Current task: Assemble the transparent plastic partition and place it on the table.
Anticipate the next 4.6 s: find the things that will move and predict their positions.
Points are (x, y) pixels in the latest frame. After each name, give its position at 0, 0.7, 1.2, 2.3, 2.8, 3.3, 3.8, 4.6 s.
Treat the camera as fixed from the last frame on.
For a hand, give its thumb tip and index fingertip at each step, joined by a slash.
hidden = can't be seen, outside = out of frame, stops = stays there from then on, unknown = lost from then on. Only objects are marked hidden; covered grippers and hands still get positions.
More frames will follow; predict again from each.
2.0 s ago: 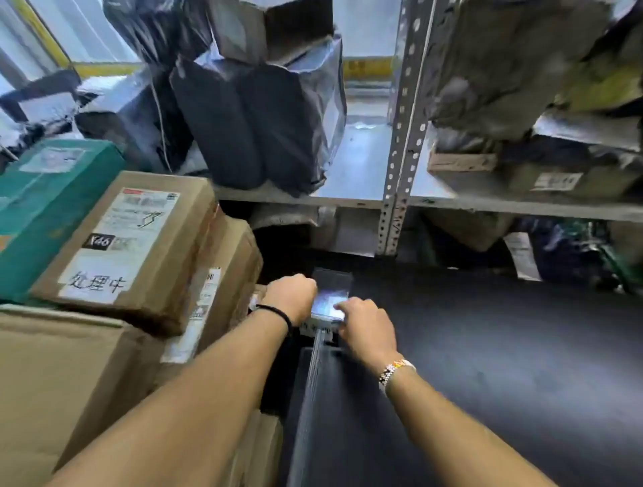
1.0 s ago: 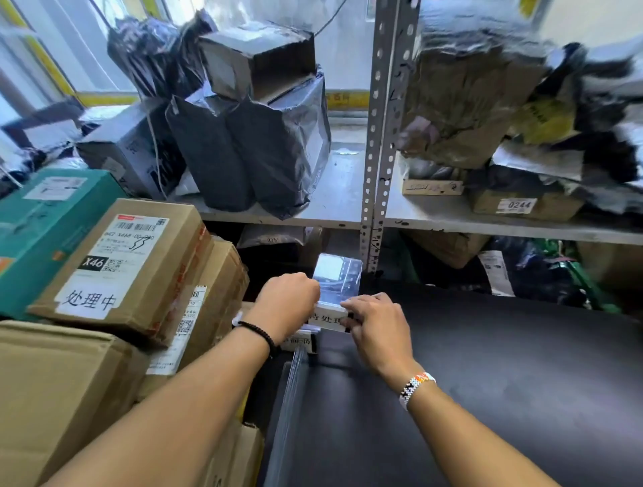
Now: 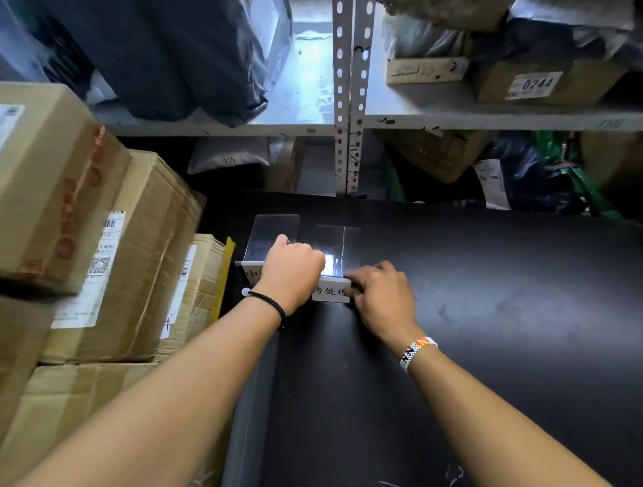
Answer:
clear sign holder labeled 处理中: (265, 246) (265, 246) (261, 249) (533, 210) (436, 266) (418, 270) (418, 273) (413, 275)
left hand: (304, 272)/(308, 274) (318, 258)/(317, 237) (258, 250)/(272, 248) (441, 279)/(427, 229) (412, 316)/(389, 275) (403, 322)/(383, 280) (405, 320)/(385, 281) (250, 252)/(259, 242)
right hand: (351, 285)/(346, 277) (332, 286)/(336, 257) (282, 270)/(284, 258) (475, 274)/(482, 232) (429, 293)/(439, 264) (420, 297)/(430, 273) (419, 304)/(436, 268) (285, 260)/(287, 249)

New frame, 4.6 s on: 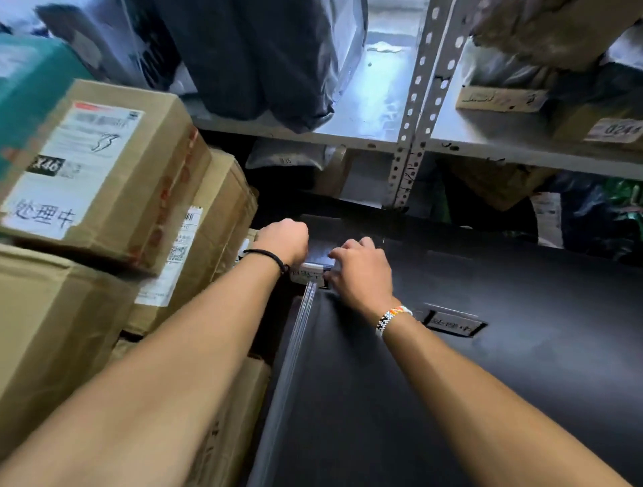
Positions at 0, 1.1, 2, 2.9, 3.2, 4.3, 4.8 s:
clear sign holder labeled 已完成: (315, 255) (480, 251) (540, 323) (544, 321) (548, 327) stops
clear sign holder labeled 异常件: hidden (304, 250) (304, 250) (304, 250) (304, 250) (316, 240) (480, 237)
left hand: (296, 254)/(304, 245) (473, 283)/(480, 270) (531, 378)/(509, 331) (530, 374)/(504, 327) (528, 354)/(510, 318) (294, 242)/(302, 240) (490, 254)/(493, 242)
right hand: (327, 266)/(329, 255) (496, 289)/(525, 241) (552, 358)/(551, 336) (550, 352)/(558, 322) (579, 338)/(617, 309) (331, 247)/(325, 248) (515, 267)/(512, 257)

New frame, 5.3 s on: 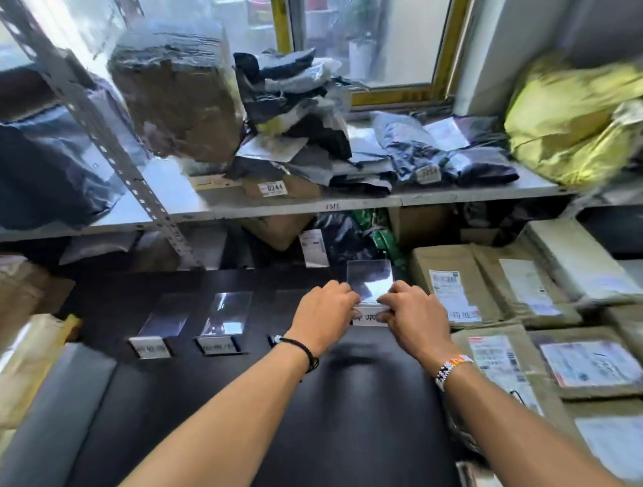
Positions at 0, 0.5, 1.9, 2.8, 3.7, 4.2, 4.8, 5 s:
clear sign holder labeled 处理中: (223, 324) (223, 324) (241, 328) (224, 329) stops
clear sign holder labeled 异常件: (369, 293) (363, 321) (380, 321) stops
transparent plastic partition: (58, 414) (58, 414) (58, 414) (28, 481) outside outside outside outside
left hand: (360, 306)/(356, 297) (355, 332)/(351, 326) (203, 326)/(196, 309) (34, 403)/(20, 409) (32, 412)/(17, 422) (32, 412)/(26, 414) (35, 411)/(48, 393) (103, 417)/(120, 396)
right hand: (374, 311)/(378, 304) (372, 332)/(373, 327) (231, 333)/(241, 335) (24, 443)/(59, 429) (22, 459)/(59, 441) (46, 486)/(54, 484) outside (118, 478)/(123, 486)

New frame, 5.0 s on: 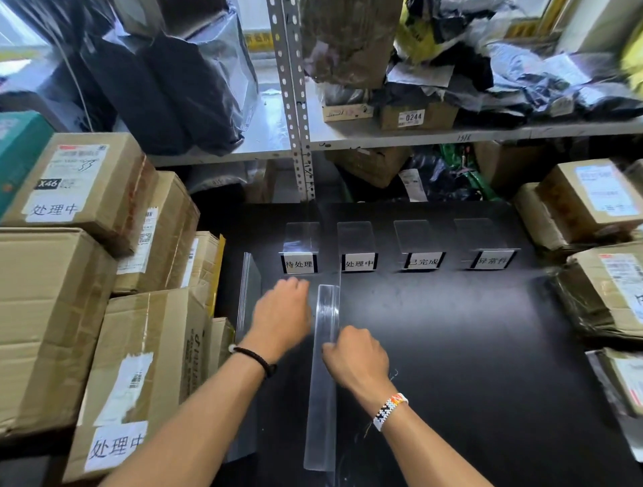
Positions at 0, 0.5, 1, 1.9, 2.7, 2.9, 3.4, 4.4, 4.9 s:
clear sign holder labeled 待处理: (299, 249) (299, 249) (299, 249) (299, 249) (299, 249) (299, 249) (299, 249) (299, 236) (300, 242)
transparent plastic partition: (325, 375) (329, 354) (331, 339) (334, 329) (335, 342) (339, 343) (339, 341) (337, 333) (337, 333)
left hand: (302, 303)/(305, 290) (326, 331)/(335, 299) (331, 311)/(337, 285) (334, 313)/(339, 282) (333, 336)/(331, 317) (340, 320)/(341, 305) (338, 317)/(342, 304) (300, 254)/(308, 246) (300, 253)/(302, 229)
right hand: (334, 343)/(338, 349) (337, 321)/(334, 309) (340, 304)/(337, 294) (342, 286)/(338, 278) (347, 291)/(342, 285) (345, 304)/(341, 294) (344, 303)/(341, 291) (362, 327)/(363, 311) (364, 317)/(363, 304)

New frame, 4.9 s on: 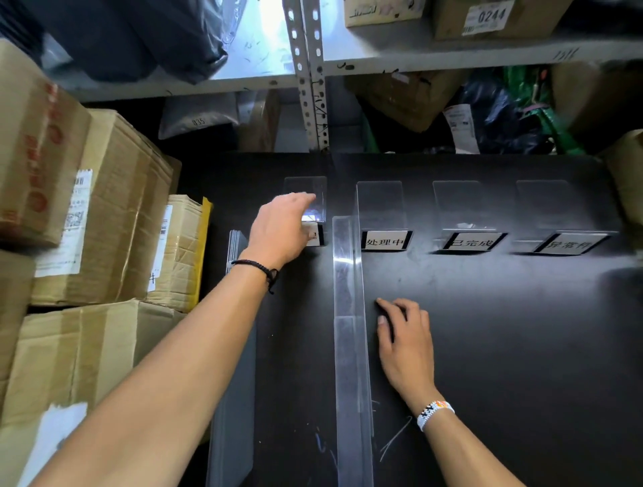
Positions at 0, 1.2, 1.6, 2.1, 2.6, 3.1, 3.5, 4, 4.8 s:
transparent plastic partition: (235, 387) (201, 405) (204, 404) (206, 403) outside (641, 371) (520, 312) (485, 302) (479, 306)
transparent plastic partition: hidden hidden hidden hidden (215, 399) (253, 369) stops
left hand: (307, 227)/(309, 193) (208, 274)/(219, 274) (207, 272)/(218, 271) (231, 275)/(226, 271) (221, 284)/(221, 276) (340, 239)/(330, 189) (463, 299)/(485, 257) (464, 302)/(483, 282) (453, 278)/(447, 244)
right hand: (389, 314)/(387, 296) (238, 337)/(247, 294) (223, 327)/(237, 311) (249, 347)/(251, 278) (324, 347)/(346, 240) (617, 254)/(642, 130) (508, 246)/(509, 167) (472, 262)/(471, 197) (479, 277)/(453, 274)

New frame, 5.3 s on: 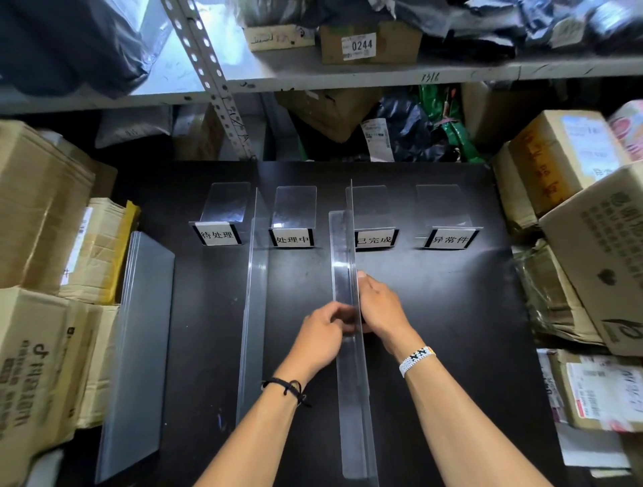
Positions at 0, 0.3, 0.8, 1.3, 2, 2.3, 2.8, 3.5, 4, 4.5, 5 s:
transparent plastic partition: (351, 331) (349, 335) (347, 338) (342, 343) stops
transparent plastic partition: (138, 351) (138, 351) (138, 351) (138, 351) (138, 351) (117, 358) (123, 355) (141, 348) (163, 285) (474, 217) (441, 257)
left hand: (336, 324)/(357, 316) (344, 303)/(354, 274) (344, 312)/(356, 284) (335, 292)/(334, 262) (124, 311)/(110, 278) (114, 329)/(113, 310) (113, 337)/(120, 340) (126, 331)/(114, 290) (187, 263)/(215, 225) (470, 196)/(475, 163) (448, 229)/(449, 219)
right hand: (361, 269)/(347, 275) (362, 274)/(343, 284) (361, 276)/(345, 286) (376, 262)/(374, 262) (138, 307)/(157, 270) (124, 355)/(150, 315) (135, 352)/(152, 342) (172, 344)/(172, 348) (196, 309)/(200, 276) (474, 245)/(475, 199) (454, 263)/(448, 240)

